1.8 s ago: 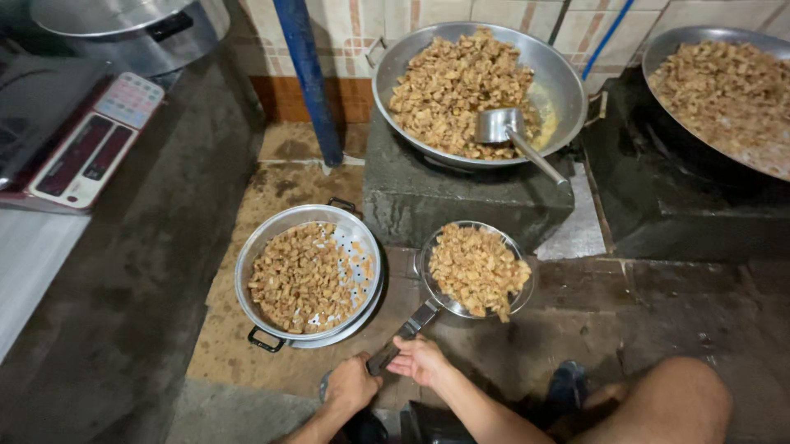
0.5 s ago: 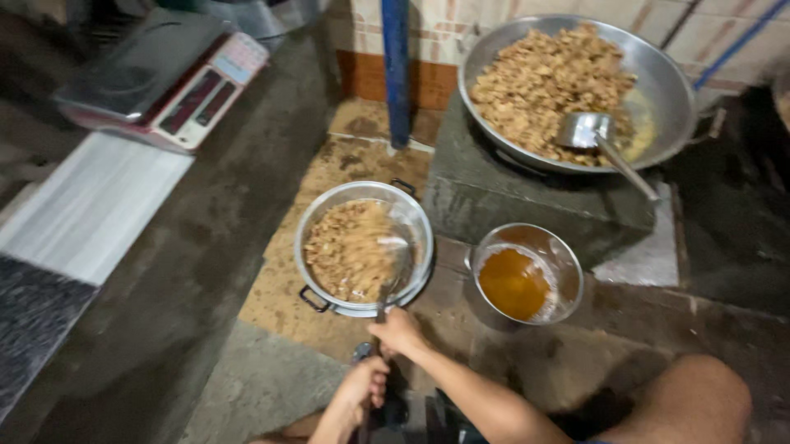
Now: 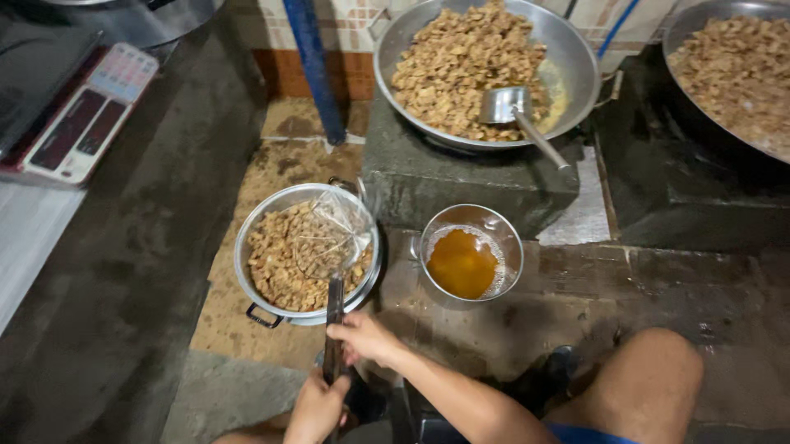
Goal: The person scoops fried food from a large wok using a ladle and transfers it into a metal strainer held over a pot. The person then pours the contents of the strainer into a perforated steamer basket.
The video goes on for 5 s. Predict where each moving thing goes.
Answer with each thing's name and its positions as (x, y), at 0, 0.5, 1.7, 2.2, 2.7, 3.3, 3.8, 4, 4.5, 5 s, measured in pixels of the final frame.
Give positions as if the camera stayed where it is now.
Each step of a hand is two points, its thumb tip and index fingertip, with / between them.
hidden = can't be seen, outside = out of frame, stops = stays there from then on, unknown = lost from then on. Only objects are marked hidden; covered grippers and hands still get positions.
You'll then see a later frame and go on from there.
wire strainer with long dark handle: (337, 247) (456, 271) (465, 260) (460, 253) (459, 253) (456, 258) (453, 265) (456, 266) (453, 265) (454, 260)
long-handled steel ladle: (516, 115) (516, 115) (576, 64) (492, 113) (466, 103) (490, 108) (528, 189) (520, 244) (519, 244) (556, 194)
left hand: (345, 378)/(337, 379) (382, 365)/(369, 347) (340, 316)/(333, 305) (357, 299)/(347, 286) (346, 301)/(338, 290) (348, 312)/(331, 302) (334, 322)/(327, 311) (332, 319)/(329, 308) (317, 306)/(316, 294) (322, 308)/(323, 296)
right hand: (330, 330)/(332, 334) (521, 239)/(533, 215) (574, 120)/(583, 115) (500, 162)/(502, 169) (486, 151)/(487, 164) (510, 167)/(514, 169) (584, 294)/(567, 285) (548, 332)/(543, 327) (552, 340)/(558, 327) (618, 310)/(593, 305)

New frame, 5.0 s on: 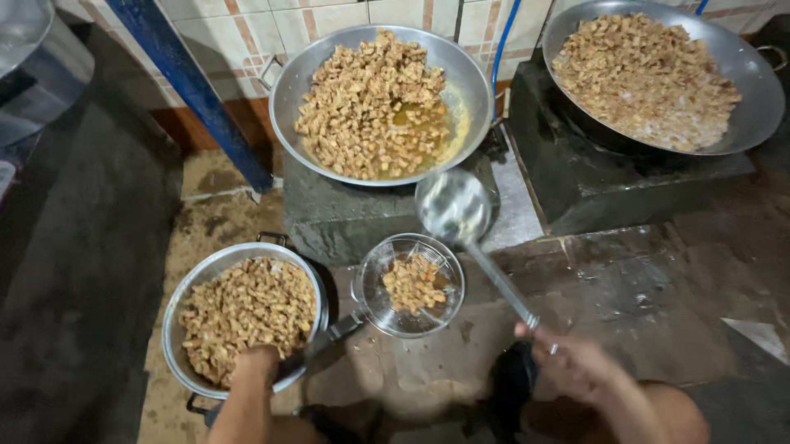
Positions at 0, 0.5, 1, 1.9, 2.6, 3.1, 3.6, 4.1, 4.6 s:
long-handled steel ladle: (464, 232) (451, 39) (447, 105) (400, 144) (396, 156) (438, 249) (437, 292) (452, 287) (438, 135)
left hand: (264, 383)/(265, 368) (277, 383)/(274, 379) (281, 377)/(281, 373) (274, 400)/(272, 389) (270, 403)/(268, 385) (276, 401)/(274, 381) (273, 402)/(273, 385) (272, 401)/(271, 384) (275, 410)/(273, 391)
right hand: (545, 334)/(523, 333) (474, 86)/(481, 87) (500, 141)/(505, 131) (431, 184)/(431, 189) (447, 214)/(444, 214) (508, 343)/(492, 335) (484, 374)/(485, 364) (496, 368)/(487, 363) (477, 203)/(494, 219)

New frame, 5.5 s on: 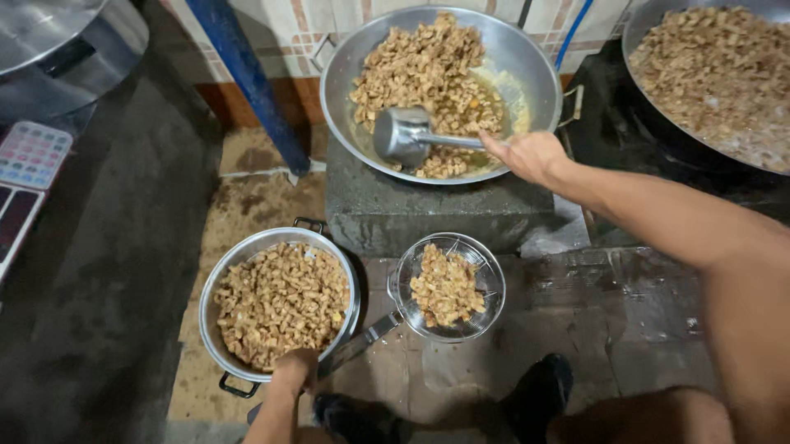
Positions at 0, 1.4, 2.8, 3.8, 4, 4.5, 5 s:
long-handled steel ladle: (416, 137) (429, 129) (502, 291) (486, 282) (478, 279) (493, 269) (502, 281)
right hand: (513, 152)/(483, 130) (464, 173)/(471, 181) (550, 379)/(553, 380) (533, 378)/(535, 363) (537, 382)/(538, 363) (555, 363)/(555, 338) (573, 388)/(555, 376)

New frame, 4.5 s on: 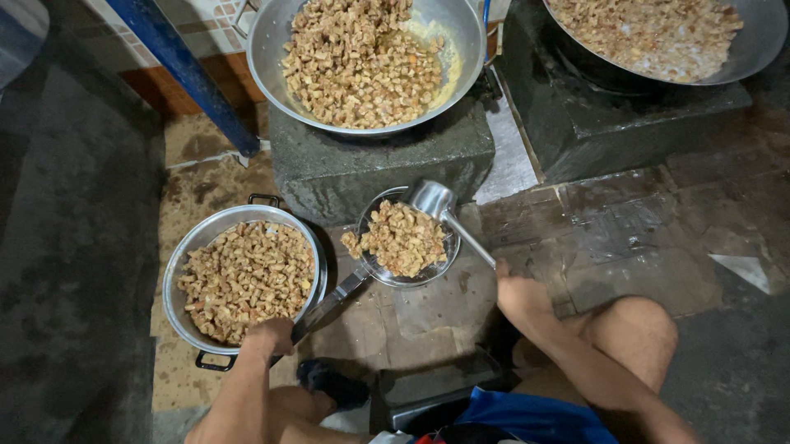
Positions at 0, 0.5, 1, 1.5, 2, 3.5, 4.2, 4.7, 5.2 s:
long-handled steel ladle: (439, 210) (445, 216) (442, 30) (383, 72) (332, 95) (449, 235) (446, 228) (425, 224) (443, 210)
right hand: (507, 283)/(504, 261) (519, 297)/(504, 291) (471, 81)/(479, 76) (427, 122)/(429, 121) (372, 127)/(379, 128) (502, 305)/(509, 307) (499, 301)/(499, 287) (492, 305)/(488, 279) (499, 302)/(499, 274)

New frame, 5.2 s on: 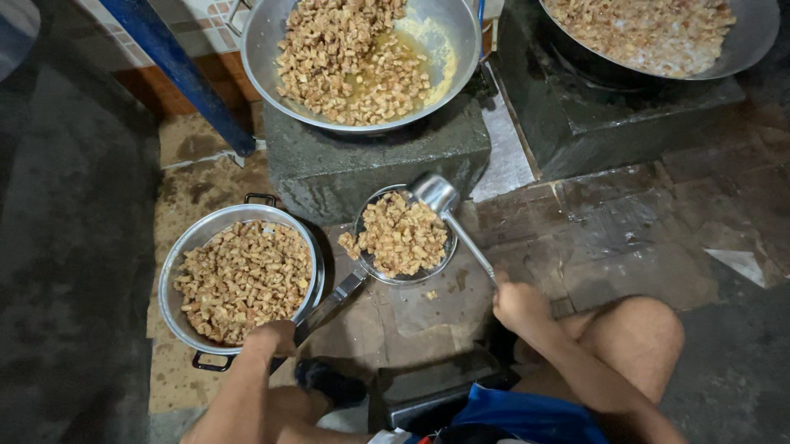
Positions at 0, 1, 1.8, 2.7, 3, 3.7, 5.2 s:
long-handled steel ladle: (441, 206) (448, 211) (396, 77) (390, 81) stops
left hand: (291, 356)/(284, 343) (294, 353)/(289, 339) (284, 348)/(282, 347) (324, 358)/(303, 343) (325, 353)/(305, 341) (324, 348)/(300, 330) (327, 355)/(316, 348)
right hand: (497, 296)/(497, 268) (506, 294)/(498, 286) (446, 121)/(447, 95) (347, 264)/(342, 258) (378, 255)/(381, 246) (348, 296)/(355, 322) (331, 311)/(331, 313)

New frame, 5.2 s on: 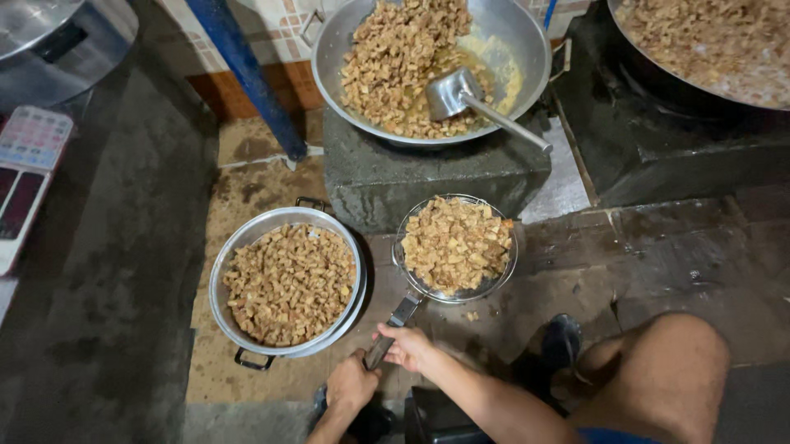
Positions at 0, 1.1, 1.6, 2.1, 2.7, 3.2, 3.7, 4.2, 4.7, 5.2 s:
wire strainer with long dark handle: (444, 263) (452, 279) (450, 278) (445, 276) (445, 272) (444, 273) (405, 282) (326, 279) (286, 285) (386, 264)
left hand: (378, 373)/(367, 363) (376, 382)/(366, 368) (376, 382)/(366, 366) (374, 383)/(363, 370) (374, 387)/(364, 371) (378, 395)/(366, 376) (365, 435)/(349, 424) (362, 396)/(362, 396) (342, 375)/(340, 387) (374, 427)/(356, 420)
right hand: (381, 327)/(380, 329) (382, 337)/(380, 344) (383, 337)/(383, 341) (381, 336)/(381, 339) (382, 338)/(380, 343) (385, 343)/(385, 346) (360, 381)/(359, 378) (332, 361)/(332, 355) (309, 352)/(327, 345) (417, 334)/(428, 332)

